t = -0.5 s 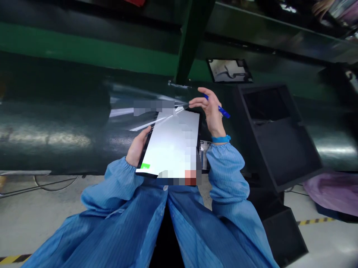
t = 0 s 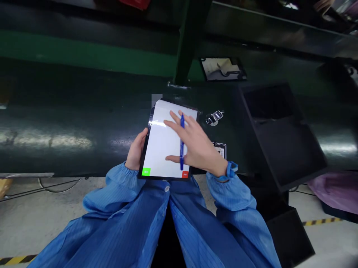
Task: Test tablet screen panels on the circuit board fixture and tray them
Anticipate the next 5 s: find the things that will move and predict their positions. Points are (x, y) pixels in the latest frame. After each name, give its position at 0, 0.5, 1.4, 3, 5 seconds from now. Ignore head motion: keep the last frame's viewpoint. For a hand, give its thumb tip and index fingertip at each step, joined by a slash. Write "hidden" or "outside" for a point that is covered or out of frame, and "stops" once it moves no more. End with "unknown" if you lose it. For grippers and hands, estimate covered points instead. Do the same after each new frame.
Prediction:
tablet screen panel: (169, 141) (170, 141) (165, 141) (158, 137) (180, 50)
black foam tray: (281, 134) (281, 134) (281, 134) (281, 134) (275, 138)
blue pen: (182, 141) (234, 157) (225, 157) (212, 155) (288, 196)
left hand: (148, 129)/(163, 130) (147, 131)/(162, 132) (143, 133)/(154, 136) (135, 129)/(143, 128) (231, 113)/(232, 107)
right hand: (167, 157)/(166, 128) (220, 144)/(217, 139) (219, 148)/(215, 147) (203, 154)/(206, 150) (282, 182)/(283, 181)

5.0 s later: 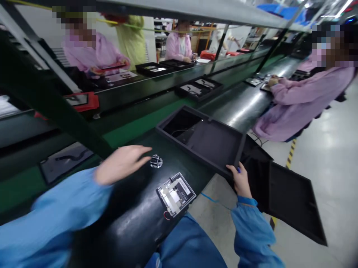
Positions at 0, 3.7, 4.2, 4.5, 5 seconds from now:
tablet screen panel: (182, 126) (113, 206) (110, 205) (109, 205) (118, 209)
blue pen: (239, 170) hidden (140, 218) (143, 211) (196, 112)
left hand: (149, 159)/(150, 151) (99, 238)/(90, 225) (100, 239)/(93, 224) (100, 238)/(94, 224) (102, 232)/(98, 223)

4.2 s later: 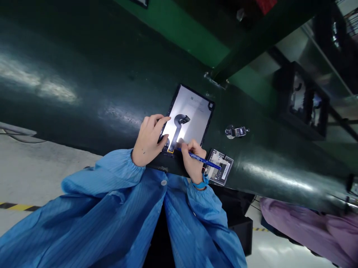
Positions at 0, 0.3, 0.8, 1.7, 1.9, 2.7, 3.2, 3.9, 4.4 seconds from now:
tablet screen panel: (187, 123) (187, 121) (186, 131) (184, 132) (186, 132) (189, 128) (204, 134) (200, 133) (191, 126)
tablet screen panel: hidden hidden (307, 91) (296, 91) (292, 109) (273, 141) stops
black foam tray: (305, 100) (305, 100) (305, 100) (316, 108) (304, 132) (303, 174) stops
blue pen: (201, 160) (211, 161) (335, 157) (278, 126) (265, 144) (264, 191) (223, 180) (227, 181) (222, 170)
left hand: (165, 134)/(172, 120) (165, 133)/(171, 120) (171, 132)/(168, 121) (170, 130)/(167, 123) (171, 131)/(168, 122) (192, 121)/(190, 121) (202, 163)/(211, 165) (213, 167)/(215, 166) (203, 157)/(204, 156)
right hand: (184, 143)/(191, 156) (194, 144)/(199, 158) (324, 145)/(306, 142) (278, 124)/(283, 125) (262, 141)/(267, 144) (263, 172)/(246, 163) (210, 169)/(206, 176) (217, 169)/(215, 171) (208, 165)/(217, 153)

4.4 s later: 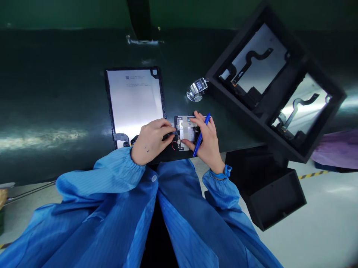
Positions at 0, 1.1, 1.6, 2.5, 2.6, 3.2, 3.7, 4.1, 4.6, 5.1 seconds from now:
tablet screen panel: (136, 106) (136, 106) (136, 107) (141, 85) (162, 90) (164, 102) (132, 123) (136, 123) (137, 122) (142, 120)
blue pen: (201, 136) (202, 133) (198, 127) (186, 109) (197, 98) (217, 103) (215, 130) (210, 131) (213, 135) (207, 143)
left hand: (172, 132)/(175, 131) (170, 131)/(174, 131) (174, 131)/(176, 132) (82, 73)/(124, 75) (115, 87)/(153, 89) (115, 105)/(130, 94) (101, 111)/(118, 115) (96, 116)/(111, 116) (99, 117)/(118, 115) (104, 119)/(127, 114)
right hand: (182, 139)/(189, 120) (183, 133)/(190, 119) (182, 125)/(192, 113) (165, 105)/(170, 74) (171, 91)/(182, 56) (194, 90)/(194, 57) (206, 121)/(202, 121) (199, 125)/(197, 130) (192, 136)/(197, 125) (184, 140)/(191, 127)

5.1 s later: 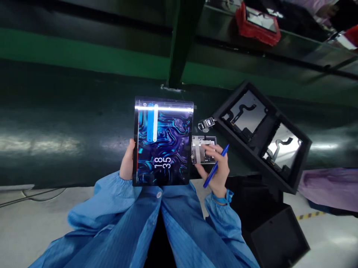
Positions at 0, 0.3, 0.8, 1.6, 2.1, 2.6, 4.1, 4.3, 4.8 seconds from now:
tablet screen panel: (163, 141) (164, 142) (165, 141) (170, 142) (168, 142) (170, 149) (172, 148) (165, 148) (161, 141)
blue pen: (216, 166) (186, 177) (230, 173) (234, 170) (258, 166) (212, 112) (200, 109) (208, 110) (230, 116)
left hand: (135, 137)/(153, 136) (137, 138)/(157, 136) (135, 138)/(155, 139) (137, 144)/(150, 145) (139, 142)/(153, 145) (147, 142)/(157, 142) (148, 132)/(163, 128) (145, 131)/(159, 131) (137, 133)/(149, 134)
right hand: (196, 161)/(204, 152) (173, 176)/(173, 168) (217, 167)/(207, 155) (202, 165)/(206, 168) (204, 169)/(198, 164) (188, 130)/(197, 90) (194, 98)/(187, 98) (202, 97)/(192, 92) (219, 105)/(220, 95)

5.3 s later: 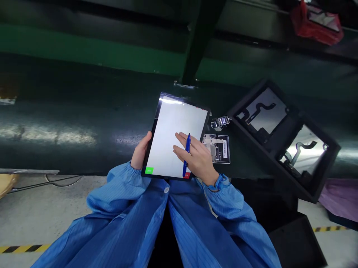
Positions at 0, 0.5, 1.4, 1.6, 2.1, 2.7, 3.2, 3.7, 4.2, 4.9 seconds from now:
tablet screen panel: (176, 137) (175, 136) (173, 136) (173, 136) (163, 127) (129, 9) (178, 26) stops
tablet screen panel: (261, 113) (261, 113) (261, 113) (261, 113) (261, 113) (261, 113) (261, 113) (268, 119) (299, 99) (172, 136)
blue pen: (186, 155) (229, 152) (215, 150) (210, 149) (237, 140) (244, 139) (297, 177) (272, 146) (287, 154) (243, 175)
left hand: (152, 130)/(166, 131) (144, 133)/(152, 133) (142, 132)/(153, 129) (142, 134)/(154, 131) (134, 124)/(141, 126) (116, 44)/(122, 30) (168, 65)/(163, 71) (255, 122)/(257, 118) (289, 106)/(289, 99) (157, 153)/(155, 141)
right hand: (175, 152)/(171, 150) (222, 143)/(219, 142) (205, 146)/(206, 146) (204, 149)/(206, 146) (224, 135)/(227, 127) (237, 132)/(240, 122) (289, 163)/(293, 156) (267, 144)/(280, 135) (287, 145)/(295, 138) (219, 152)/(222, 163)

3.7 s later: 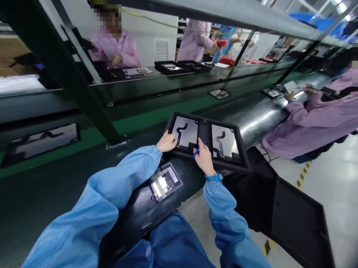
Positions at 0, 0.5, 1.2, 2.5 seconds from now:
tablet screen panel: (185, 133) (180, 121) (117, 193) (123, 191)
blue pen: (199, 149) (205, 151) (170, 193) (126, 178)
left hand: (175, 142)/(177, 138) (171, 130)/(170, 127) (99, 225)/(94, 213) (104, 219)/(98, 205)
right hand: (194, 150)/(197, 139) (200, 146)/(202, 138) (148, 186)/(157, 193) (111, 178)/(117, 176)

